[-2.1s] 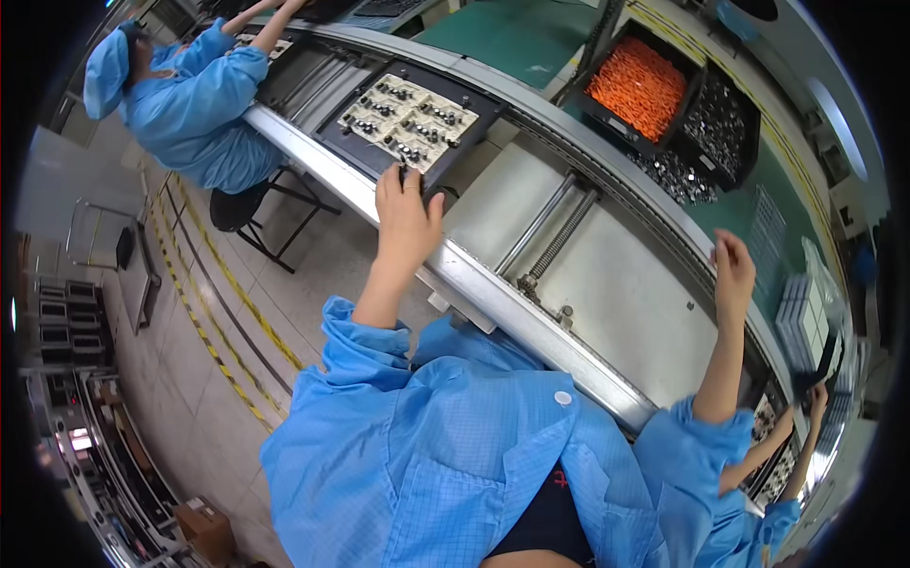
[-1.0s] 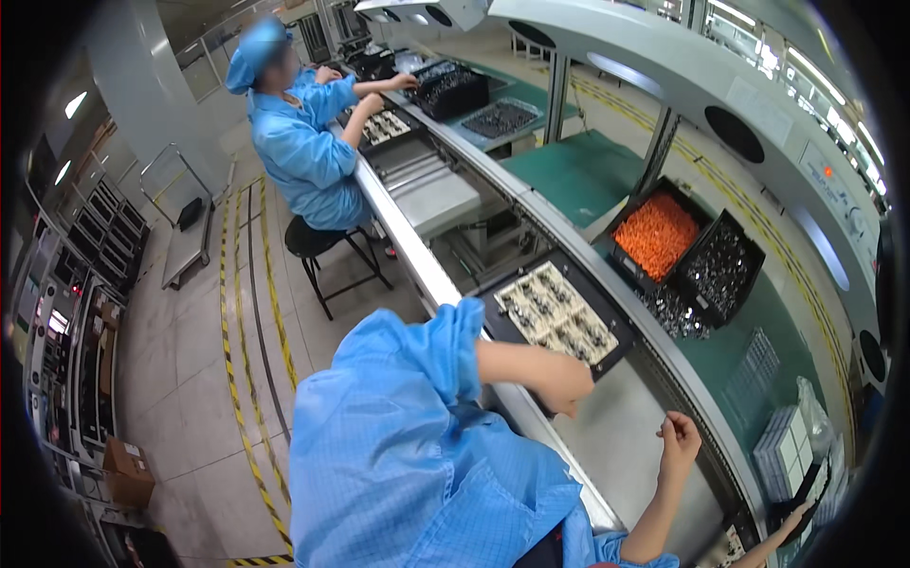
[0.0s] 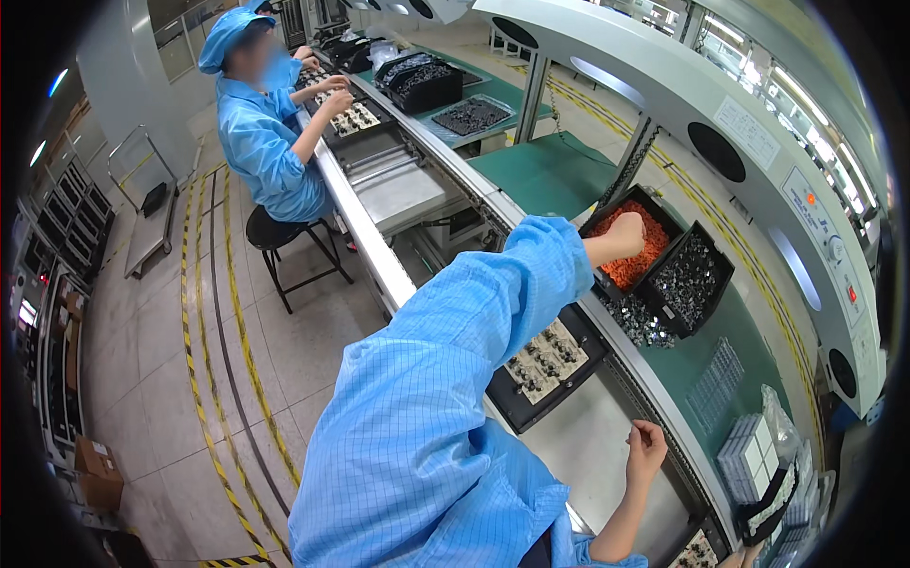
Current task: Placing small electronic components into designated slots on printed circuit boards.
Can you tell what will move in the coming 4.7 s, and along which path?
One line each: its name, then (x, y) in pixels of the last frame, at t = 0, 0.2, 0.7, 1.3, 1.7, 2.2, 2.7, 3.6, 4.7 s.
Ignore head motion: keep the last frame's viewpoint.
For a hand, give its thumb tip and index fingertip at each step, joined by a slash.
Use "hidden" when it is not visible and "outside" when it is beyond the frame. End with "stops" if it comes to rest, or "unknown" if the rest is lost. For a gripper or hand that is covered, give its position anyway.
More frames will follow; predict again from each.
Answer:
bunch of small orange components: hidden (628, 232) (578, 272) (549, 282) (548, 284) (544, 285) hidden hidden hidden
small black and silver component: (627, 431) (626, 429) (622, 422) (579, 364) (575, 357) hidden hidden hidden hidden
left hand: (638, 238)/(639, 241) (646, 242)/(645, 245) (597, 264)/(601, 274) (573, 266)/(575, 273) (569, 266)/(572, 275) (566, 270)/(566, 280) (616, 217)/(614, 225) (593, 248)/(591, 249) (545, 319)/(548, 315)
right hand: (633, 431)/(635, 426) (636, 430)/(638, 425) (630, 421)/(633, 414) (582, 372)/(590, 355) (578, 367)/(580, 352) (636, 345)/(644, 335) (643, 365)/(648, 357) (644, 368)/(649, 362) (615, 411)/(611, 412)

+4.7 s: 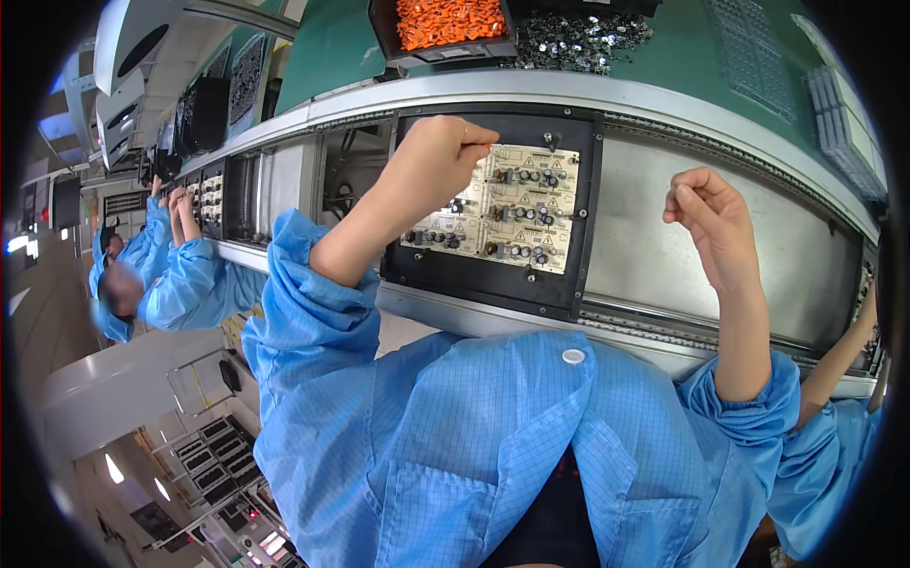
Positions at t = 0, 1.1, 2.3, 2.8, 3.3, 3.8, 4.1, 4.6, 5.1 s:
small orange component: hidden hidden hidden hidden hidden hidden hidden (469, 174) (500, 189)
small black and silver component: (667, 214) (660, 216) (638, 206) (616, 197) (573, 179) (564, 179) hidden hidden hidden
left hand: (487, 151)/(489, 139) (496, 159)/(493, 154) (499, 156)/(495, 149) (426, 15)/(418, 5) outside outside (432, 84)/(437, 80) (462, 182)/(467, 175) (497, 195)/(494, 191)
right hand: (680, 188)/(677, 189) (661, 200)/(662, 193) (642, 192)/(638, 181) (624, 195)/(614, 186) (595, 196)/(579, 172) (585, 198)/(566, 177) (600, 79)/(592, 56) (604, 72)/(595, 55) (685, 185)/(681, 169)

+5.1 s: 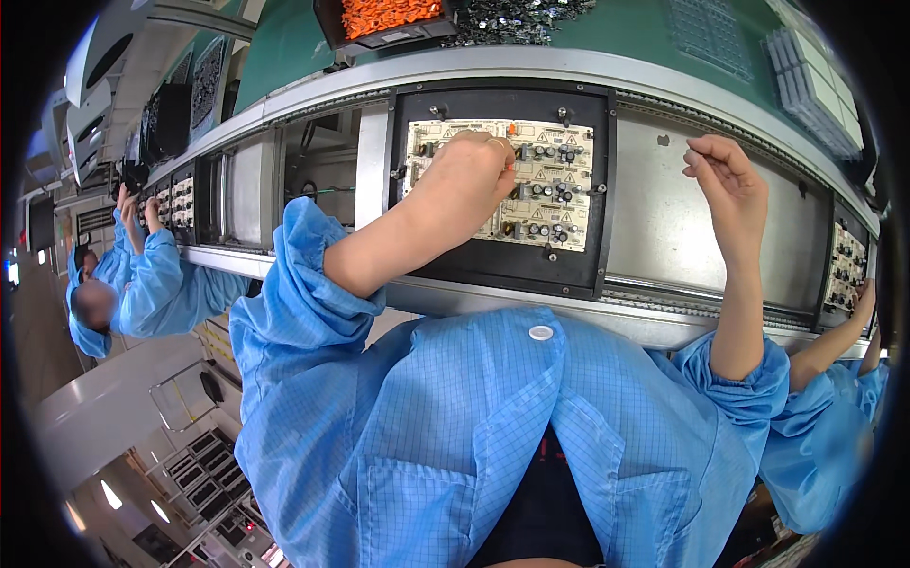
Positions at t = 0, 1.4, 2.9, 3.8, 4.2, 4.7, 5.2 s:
small black and silver component: (688, 159) (583, 196) hidden hidden hidden hidden hidden
small black and silver component: hidden hidden hidden (645, 145) (638, 149) (637, 140) (566, 111)
left hand: (507, 173)/(502, 169) outside outside (505, 212)/(503, 205) (506, 211)/(504, 203) outside outside
right hand: (692, 160)/(688, 145) (605, 218)/(590, 190) (597, 19)/(592, 2) (650, 143)/(646, 126) (644, 147)/(640, 128) (639, 137)/(634, 123) (581, 112)/(571, 96)

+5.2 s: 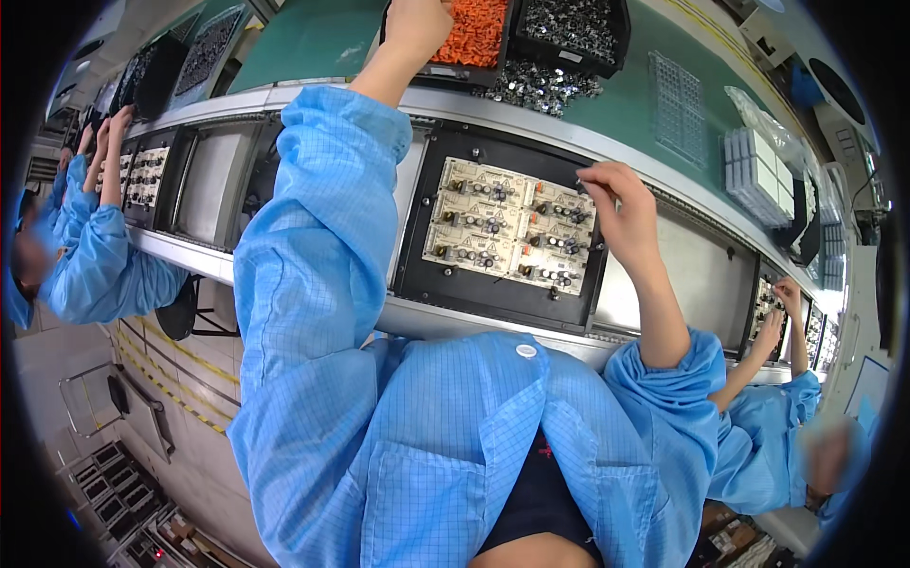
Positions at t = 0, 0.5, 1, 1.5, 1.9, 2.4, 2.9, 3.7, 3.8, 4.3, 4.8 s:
small orange component: hidden hidden (441, 114) (458, 146) (465, 166) stops
small black and silver component: (580, 182) (520, 173) (520, 176) hidden hidden hidden hidden hidden hidden hidden hidden
small black and silver component: hidden hidden hidden hidden (578, 135) (620, 178) (566, 201) (513, 204) (511, 201) hidden hidden
left hand: (443, 5)/(440, 8) (425, 80)/(429, 76) (434, 117)/(435, 113) (454, 153)/(455, 146) (460, 173)/(462, 164) (450, 171)/(453, 168) (414, 35)/(405, 29) (397, 16)/(386, 18) (399, 14)/(387, 17) (447, 98)/(443, 96) (433, 194)/(435, 186)
right hand: (592, 186)/(587, 171) (534, 182)/(519, 157) (532, 183)/(517, 162) (563, 105)/(559, 88) (587, 137)/(582, 125) (628, 179)/(624, 166) (573, 205)/(568, 190) (528, 215)/(520, 196) (526, 216)/(517, 197) (547, 112)/(538, 94) (534, 101)/(526, 86)

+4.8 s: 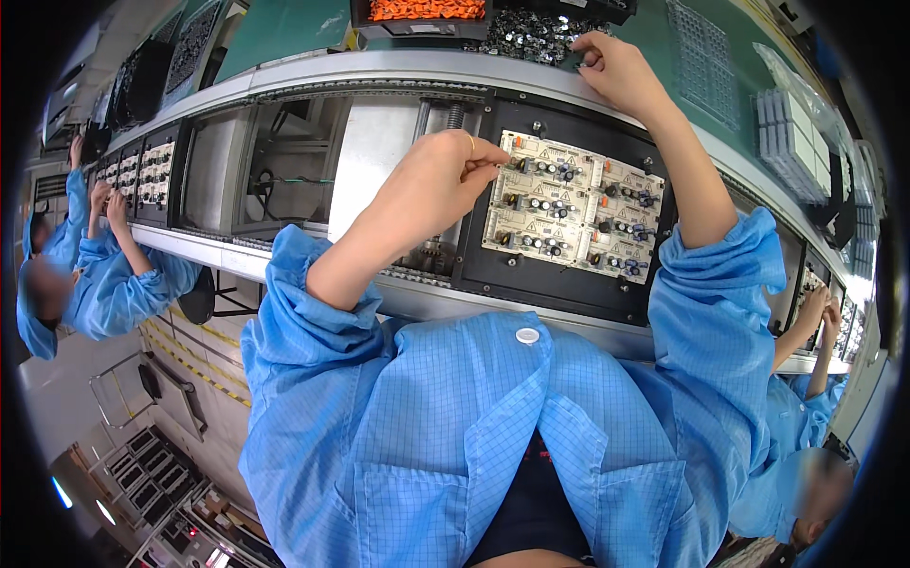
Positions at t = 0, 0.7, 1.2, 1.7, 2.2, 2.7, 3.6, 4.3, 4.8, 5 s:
small black and silver component: hidden hidden (685, 178) (637, 206) (576, 217) (562, 209) hidden hidden hidden hidden
left hand: (492, 174)/(493, 163) (507, 176)/(508, 169) (507, 184)/(504, 177) (481, 66)/(470, 63) outside outside (436, 50)/(434, 35) (496, 222)/(497, 212) (501, 225)/(498, 214) (488, 205)/(487, 192)
right hand: (589, 65)/(577, 47) (624, 76)/(617, 62) (695, 170)/(688, 164) (651, 206)/(641, 192) (597, 238)/(585, 215) (586, 234)/(569, 207) (677, 172)/(689, 163) (685, 177)/(694, 158) stops

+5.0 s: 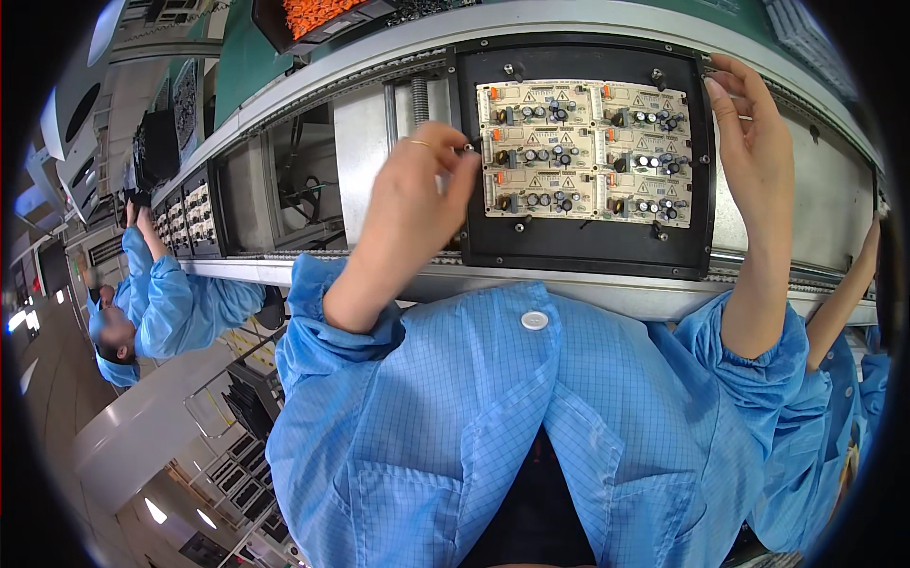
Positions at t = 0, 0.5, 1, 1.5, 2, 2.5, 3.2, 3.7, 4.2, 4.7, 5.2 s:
black pallet with circuit boards: (597, 151) (579, 144) (653, 124) (651, 144) stops
black pallet with circuit boards: (199, 213) (199, 213) (199, 213) (199, 218) (219, 205) (250, 186) (343, 145) (346, 146) (354, 145) stops
left hand: (473, 174)/(468, 161) (481, 158)/(501, 138) (257, 156)/(235, 162) (233, 223)/(219, 236) (258, 215)/(247, 223) (307, 206)/(287, 208) (431, 212)/(409, 185) (412, 221)/(404, 201) (407, 228)/(402, 209) (404, 229)/(398, 211) (400, 229)/(395, 212)
right hand: (712, 88)/(710, 58) (481, 270)/(458, 239) (560, 135)/(570, 105) (493, 154)/(494, 127) (489, 149)/(485, 130) (491, 138)/(489, 122) (438, 38)/(419, 28) (432, 5)/outside outside outside outside

